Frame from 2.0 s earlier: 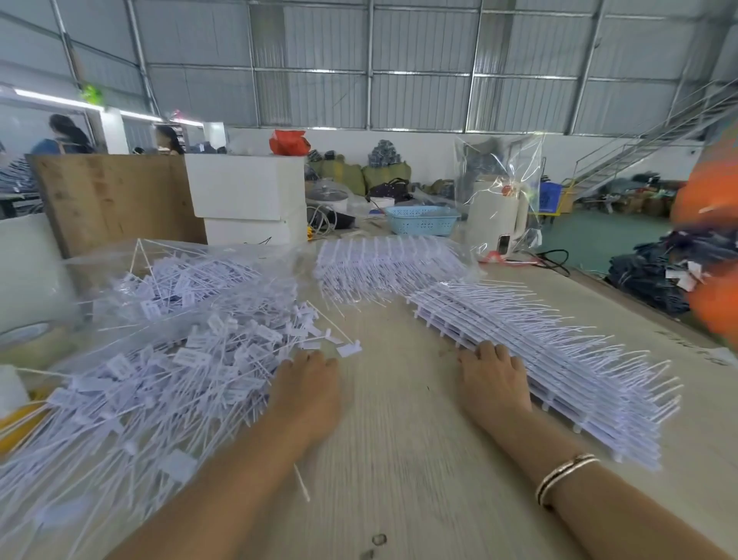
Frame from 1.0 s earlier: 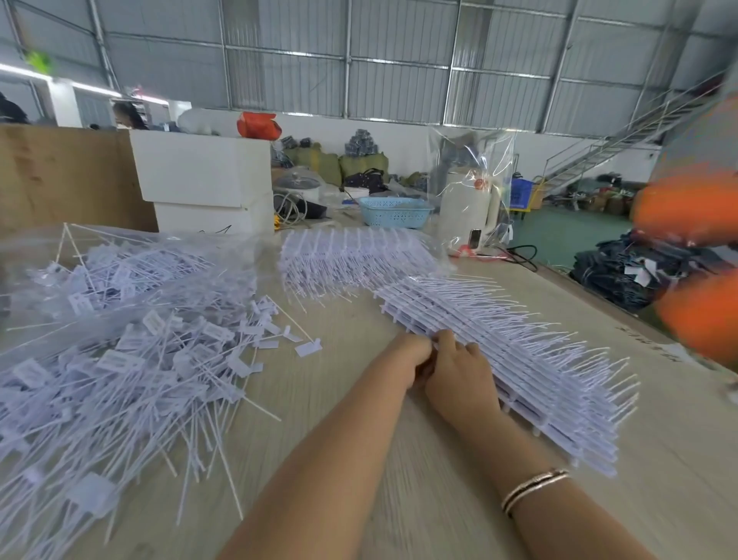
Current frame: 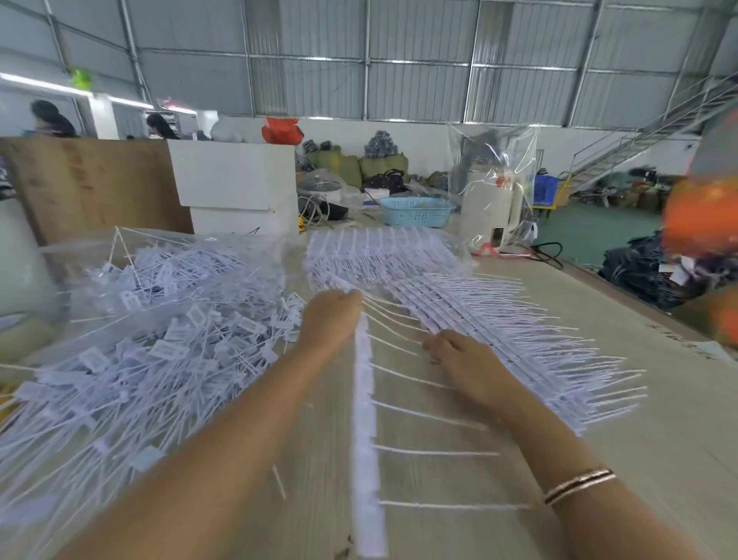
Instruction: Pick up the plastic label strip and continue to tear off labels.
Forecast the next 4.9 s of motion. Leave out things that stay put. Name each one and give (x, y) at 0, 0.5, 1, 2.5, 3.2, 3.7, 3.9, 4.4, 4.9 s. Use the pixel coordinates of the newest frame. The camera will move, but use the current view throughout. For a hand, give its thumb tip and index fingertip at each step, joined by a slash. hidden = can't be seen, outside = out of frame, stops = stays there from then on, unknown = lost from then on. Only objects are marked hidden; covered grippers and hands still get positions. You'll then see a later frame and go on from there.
white plastic label strip: (363, 387) (240, 381) (254, 317) (241, 363) (232, 370) (225, 372) (223, 371) (205, 369) (199, 373)
white plastic label tie: hidden hidden hidden hidden hidden hidden hidden (365, 351) (355, 369)
left hand: (350, 293)/(347, 312) (312, 338)/(309, 347) (306, 320)/(308, 324) (360, 339)/(355, 360) (357, 341)/(336, 377) (353, 337)/(345, 371) (350, 337)/(344, 371) (338, 332)/(341, 366) (321, 334)/(336, 336)
right hand: (432, 334)/(427, 354) (457, 336)/(446, 333) (469, 310)/(458, 312) (364, 349)/(357, 354) (355, 373)/(363, 382) (353, 361)/(358, 375) (355, 360)/(354, 374) (346, 346)/(343, 362) (370, 338)/(369, 329)

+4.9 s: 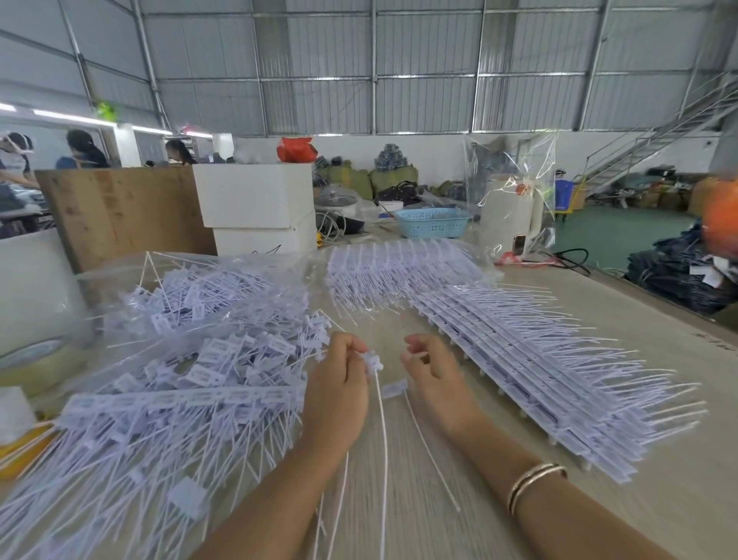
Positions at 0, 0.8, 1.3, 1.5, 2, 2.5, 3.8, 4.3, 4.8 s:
white plastic label strip: (231, 396) (259, 385) (261, 389) (264, 390) (233, 393) (263, 388) (282, 397) (263, 383) (260, 385)
white plastic label tie: hidden hidden hidden hidden (415, 353) hidden hidden (386, 378) (386, 378)
white plastic label tie: hidden hidden hidden hidden hidden hidden hidden (430, 351) (408, 390)
left hand: (350, 352)/(366, 354) (367, 350)/(361, 381) (371, 350)/(364, 387) (368, 347)/(365, 382) (347, 332)/(350, 370) (368, 355)/(379, 355) (363, 345)/(375, 376) (337, 331)/(347, 378) (338, 348)/(356, 342)
right hand: (400, 355)/(399, 346) (394, 358)/(395, 378) (380, 375)/(372, 381) (381, 367)/(373, 372) (400, 351)/(410, 366) (376, 363)/(377, 384) (383, 361)/(376, 365) (418, 345)/(415, 360) (406, 359)/(403, 321)

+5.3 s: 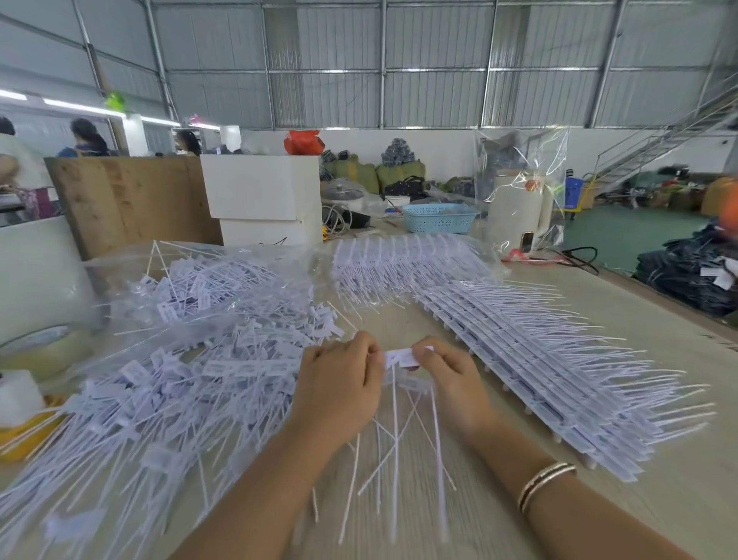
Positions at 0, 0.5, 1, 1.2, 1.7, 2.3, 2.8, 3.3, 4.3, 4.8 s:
white plastic label strip: (294, 367) (291, 372) (289, 373) (290, 376) (293, 377) (288, 370) (311, 372) (332, 370) (322, 374) (313, 362)
white plastic label tie: hidden hidden hidden hidden (408, 357) (424, 358) hidden hidden hidden (425, 367)
left hand: (376, 346)/(377, 359) (383, 343)/(360, 381) (378, 342)/(383, 368) (375, 343)/(383, 367) (376, 333)/(385, 366) (352, 342)/(357, 358) (378, 357)/(392, 344) (379, 346)/(369, 373) (371, 335)/(369, 368) (336, 321)/(344, 346)
right hand: (410, 349)/(411, 373) (393, 370)/(393, 382) (387, 370)/(381, 375) (387, 365)/(380, 368) (395, 353)/(389, 366) (423, 344)/(420, 357) (382, 358)/(379, 376) (391, 364)/(390, 384) (385, 358)/(378, 367) (442, 327)/(436, 342)

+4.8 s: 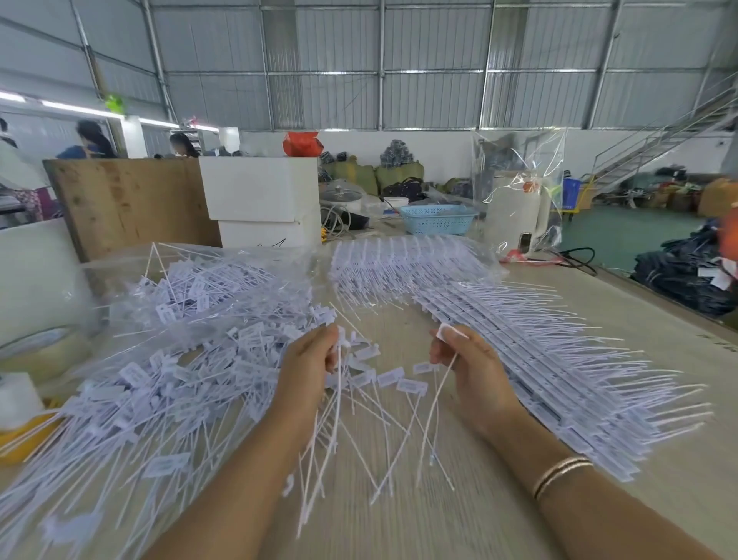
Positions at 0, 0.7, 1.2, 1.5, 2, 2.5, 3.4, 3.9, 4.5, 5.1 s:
white plastic label strip: (311, 364) (346, 370) (357, 368) (360, 368) (359, 364) (344, 363) (363, 372) (363, 369) (369, 362) (338, 346)
left hand: (334, 323)/(342, 347) (377, 360)/(391, 342) (375, 346)/(371, 377) (371, 346)/(372, 378) (370, 337)/(383, 355) (355, 341)/(368, 359) (377, 343)/(373, 374) (370, 346)/(377, 374) (377, 338)/(390, 363) (333, 327)/(346, 355)
right hand: (440, 329)/(434, 343) (384, 364)/(381, 373) (386, 366)/(385, 381) (385, 364)/(381, 373) (386, 352)/(374, 367) (417, 340)/(410, 354) (383, 359)/(384, 379) (383, 361)/(375, 373) (393, 353)/(385, 371) (436, 331)/(434, 354)

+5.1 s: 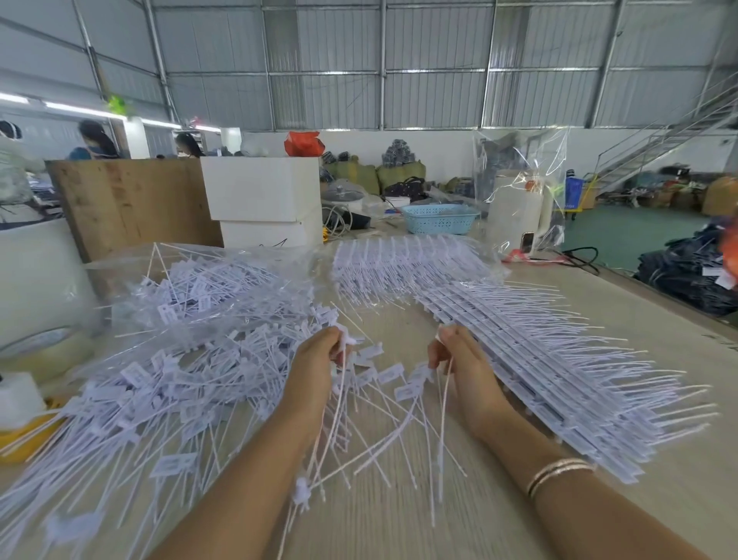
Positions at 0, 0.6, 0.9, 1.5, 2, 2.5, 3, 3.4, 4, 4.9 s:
white plastic label strip: (339, 346) (370, 363) (372, 365) (348, 358) (360, 351) (378, 350) (380, 368) (375, 355) (360, 349) hidden
white plastic label tie: hidden hidden hidden (414, 356) (439, 335) hidden hidden hidden hidden hidden
white plastic label tie: hidden hidden hidden hidden hidden hidden hidden (402, 370) (436, 345) hidden
left hand: (335, 328)/(347, 355) (371, 345)/(383, 339) (377, 343)/(375, 365) (348, 334)/(354, 361) (350, 357)/(369, 360) (369, 348)/(374, 339) (381, 354)/(377, 384) (366, 346)/(378, 372) (368, 334)/(364, 337) (367, 368)/(358, 399)
right hand: (438, 331)/(435, 354) (392, 357)/(387, 371) (382, 359)/(384, 377) (395, 346)/(387, 356) (433, 340)/(429, 344) (425, 337)/(402, 338) (378, 367)/(386, 391) (378, 357)/(380, 383) (430, 347)/(434, 359) (403, 382)/(419, 331)

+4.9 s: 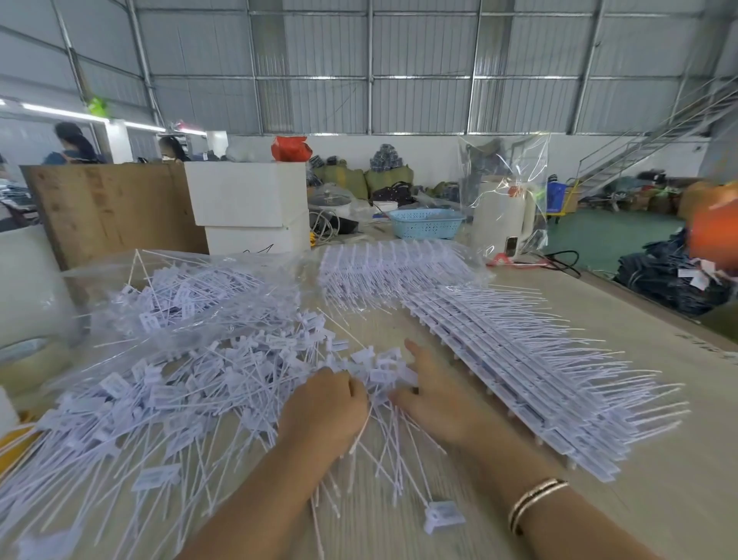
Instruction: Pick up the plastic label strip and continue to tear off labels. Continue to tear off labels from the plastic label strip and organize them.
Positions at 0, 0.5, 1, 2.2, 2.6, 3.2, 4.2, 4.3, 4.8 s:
white plastic label strip: hidden hidden hidden hidden hidden (477, 362) (407, 376) (397, 371) (399, 394)
bunch of loose white label ties: (383, 387) (371, 384) (335, 382) hidden hidden hidden hidden hidden hidden
left hand: (352, 373)/(343, 405) (385, 393)/(346, 367) (362, 367)/(373, 359) (387, 396)/(397, 374) (337, 380)/(322, 373) (451, 356)/(450, 367) (385, 352)/(399, 360) (371, 336)/(380, 342) (414, 360)/(405, 359)
right hand: (389, 386)/(405, 335) (389, 359)/(379, 326) (329, 430)/(321, 394) (432, 372)/(415, 365) (436, 371)/(427, 355) (464, 363)/(456, 348) (440, 370)/(439, 333) (425, 371)/(422, 332) (420, 365)/(406, 377)

